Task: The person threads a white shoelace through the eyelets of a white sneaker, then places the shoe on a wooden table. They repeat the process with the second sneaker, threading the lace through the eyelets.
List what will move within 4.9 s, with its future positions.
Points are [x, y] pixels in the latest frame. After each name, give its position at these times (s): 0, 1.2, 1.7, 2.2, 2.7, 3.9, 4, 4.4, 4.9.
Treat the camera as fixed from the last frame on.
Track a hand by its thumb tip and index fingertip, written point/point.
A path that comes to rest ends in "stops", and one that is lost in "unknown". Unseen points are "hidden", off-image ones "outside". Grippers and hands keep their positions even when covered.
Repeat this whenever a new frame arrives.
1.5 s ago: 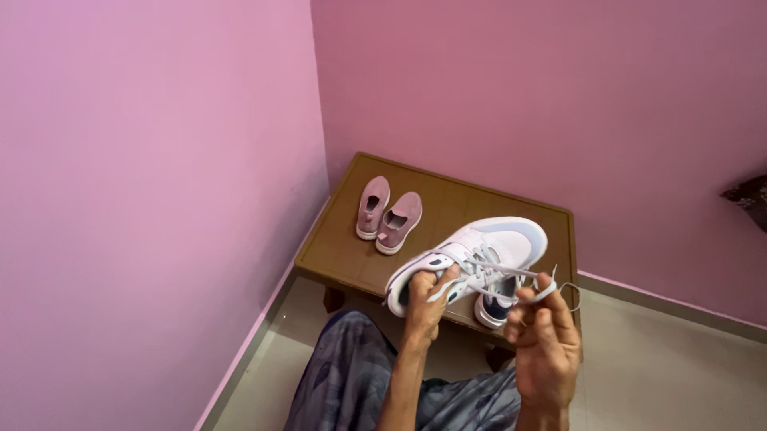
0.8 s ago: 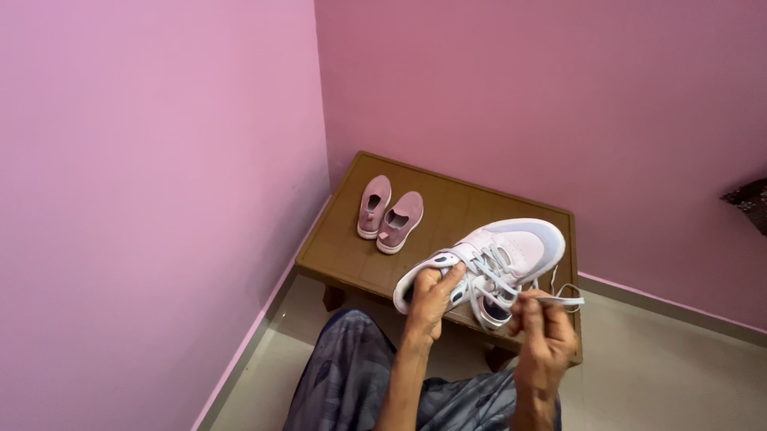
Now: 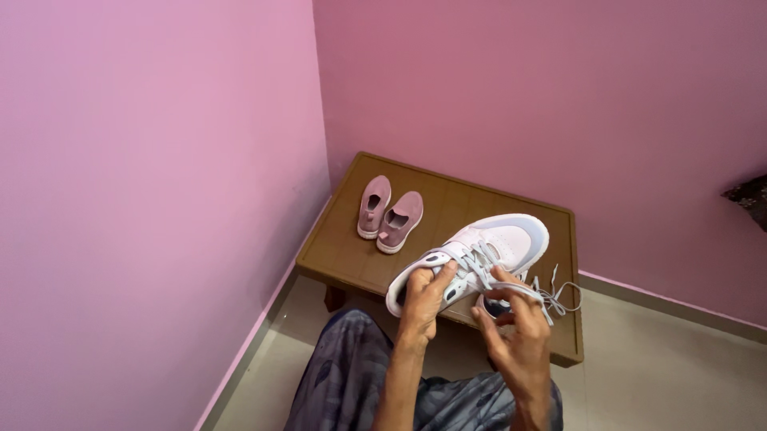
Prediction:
white sneaker: [471, 260] [462, 258] [458, 263] [475, 283] [474, 286] [471, 267] [470, 267] [479, 273] [486, 273]
white shoelace: [495, 280] [490, 288] [498, 300] [536, 254] [483, 284] [490, 274] [490, 275] [496, 281] [503, 293]
left hand: [452, 263]/[462, 269] [447, 265]/[454, 267] [448, 267]/[450, 280] [467, 286]/[467, 283] [463, 285]/[460, 293] [475, 289]/[460, 299] [475, 288]/[462, 296] [474, 289]/[459, 301] [482, 299]/[477, 299]
right hand: [476, 307]/[489, 278] [488, 308]/[473, 294] [534, 325]/[537, 316] [545, 231]/[548, 222] [501, 231]/[497, 211] [493, 290]/[501, 290] [493, 289]/[501, 290] [501, 293]/[507, 294] [533, 304]/[525, 308]

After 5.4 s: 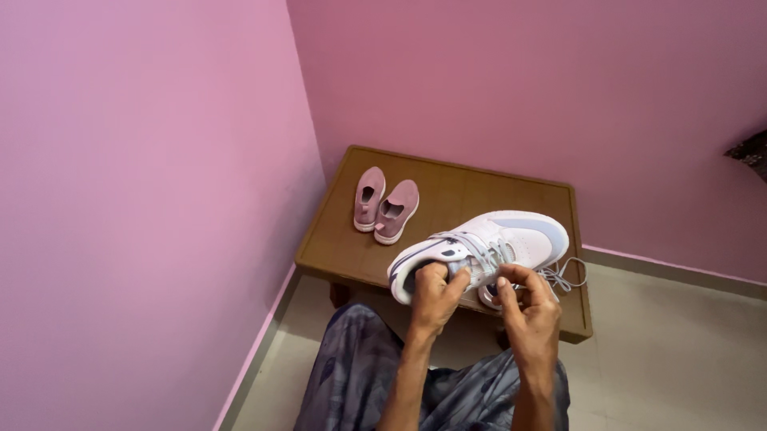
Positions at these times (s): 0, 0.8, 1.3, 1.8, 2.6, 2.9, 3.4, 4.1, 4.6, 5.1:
white sneaker: [478, 253] [481, 260] [471, 262] [480, 264] [479, 263] [456, 253] [473, 258] [470, 259] [470, 257] [459, 252]
white shoelace: [493, 262] [491, 270] [488, 261] [499, 265] [510, 273] [511, 268] [503, 272] [524, 290] [512, 291] [498, 296]
left hand: [467, 269]/[456, 286] [458, 271]/[450, 282] [462, 273]/[464, 280] [464, 275]/[466, 279] [464, 275]/[466, 277] [449, 266]/[445, 274] [462, 271]/[464, 273] [460, 270]/[463, 268] [459, 271]/[464, 273] [451, 265]/[453, 267]
right hand: [501, 280]/[501, 268] [522, 280]/[512, 283] [499, 291]/[510, 262] [526, 280]/[517, 273] [505, 283]/[500, 270] [601, 298]/[576, 293] [502, 280]/[497, 268] [532, 302]/[552, 265] [497, 281]/[500, 274] [535, 295]/[522, 288]

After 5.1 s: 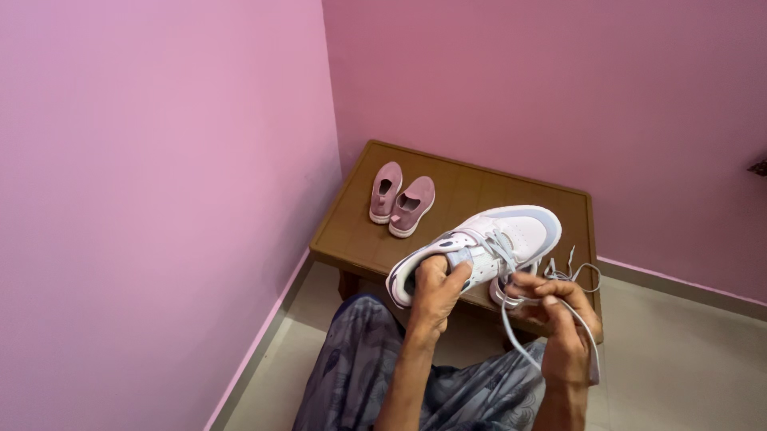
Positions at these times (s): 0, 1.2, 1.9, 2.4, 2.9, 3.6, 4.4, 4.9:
white sneaker: [477, 251] [481, 255] [482, 260] [483, 258] [453, 243] [480, 258] [495, 273] [497, 269]
white shoelace: [515, 297] [489, 250] [492, 265] [517, 274] [520, 276] [505, 275] [507, 285] [511, 285]
left hand: [468, 264]/[470, 266] [479, 277]/[470, 289] [479, 280]/[478, 281] [473, 276]/[462, 291] [450, 258]/[444, 277] [484, 281]/[467, 291] [499, 276]/[476, 299] [489, 265]/[496, 270]
right hand: [553, 299]/[541, 291] [492, 262]/[503, 248] [502, 276]/[498, 275] [618, 327]/[568, 328] [640, 310]/[611, 319] [510, 276]/[514, 269] [513, 280]/[520, 280] [516, 287]/[519, 288]

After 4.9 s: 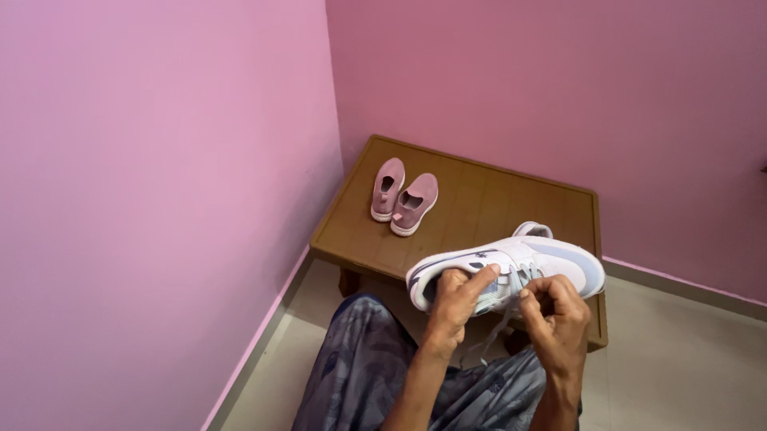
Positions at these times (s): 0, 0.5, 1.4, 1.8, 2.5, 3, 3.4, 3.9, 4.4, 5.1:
white sneaker: [505, 272] [499, 268] [531, 283] [514, 272] [517, 286] [493, 276] [504, 277] [474, 266] [478, 264] [493, 272]
white shoelace: [519, 289] [510, 281] [540, 294] [540, 288] [538, 301] [523, 300] [519, 302] [515, 310] [497, 305] [509, 339]
left hand: [496, 268]/[503, 273] [492, 267]/[480, 291] [494, 263]/[512, 269] [501, 267]/[516, 261] [497, 271]/[510, 272] [496, 276]/[508, 273] [491, 268]/[504, 271] [467, 259]/[480, 257] [488, 273]/[497, 269] [484, 270]/[497, 270]
right hand: [524, 291]/[527, 291] [519, 281]/[515, 288] [577, 325]/[557, 324] [582, 297]/[565, 307] [595, 327]/[582, 349] [559, 302]/[519, 321] [543, 303]/[523, 312] [597, 343]/[572, 360] [495, 291]/[515, 291] [612, 309]/[599, 334]

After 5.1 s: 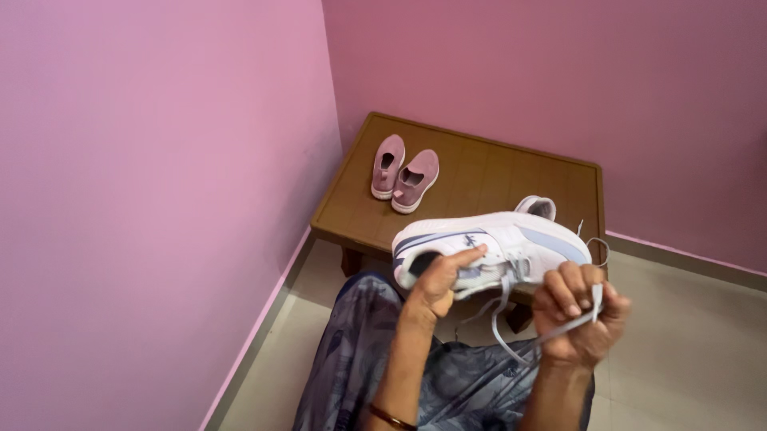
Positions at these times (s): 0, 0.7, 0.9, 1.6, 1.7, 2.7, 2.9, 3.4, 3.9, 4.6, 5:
white sneaker: [491, 250] [470, 241] [463, 246] [472, 256] [470, 256] [469, 243] [469, 243] [478, 242] [474, 241] [464, 251] [466, 247]
white shoelace: [507, 317] [498, 266] [494, 286] [490, 256] [494, 264] [489, 253] [491, 263] [491, 266] [498, 252] [492, 256] [496, 258]
left hand: [482, 248]/[495, 249] [467, 244]/[471, 238] [475, 256]/[475, 245] [474, 267]/[477, 255] [473, 265]/[476, 253] [462, 254]/[467, 249] [464, 255]/[468, 252] [476, 267]/[476, 246] [485, 271]/[487, 256] [479, 271]/[479, 252] [478, 272]/[480, 258]
right hand: [612, 284]/[598, 309] [532, 274]/[534, 275] [532, 279]/[527, 281] [527, 222]/[527, 203] [529, 237]/[523, 224] [483, 277]/[493, 276] [494, 279]/[493, 285] [490, 294]/[491, 286] [507, 251]/[514, 242] [507, 254]/[511, 250] [523, 264]/[525, 257]

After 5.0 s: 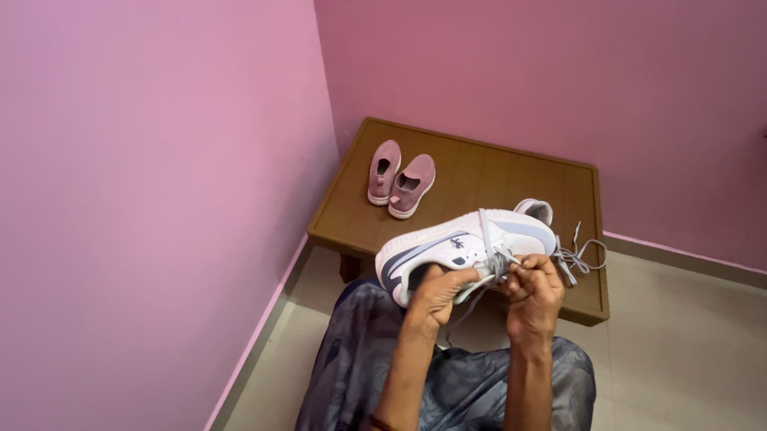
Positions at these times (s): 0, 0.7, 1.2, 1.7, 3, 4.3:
left hand: [478, 275]/[480, 261] [489, 267]/[490, 253] [474, 251]/[478, 244] [484, 264]/[484, 256] [486, 267]/[484, 254] [474, 262]/[475, 252]
right hand: [523, 267]/[524, 260] [512, 266]/[516, 264] [536, 277]/[530, 274] [493, 274]/[503, 294] [507, 275]/[498, 295] [484, 274]/[499, 282]

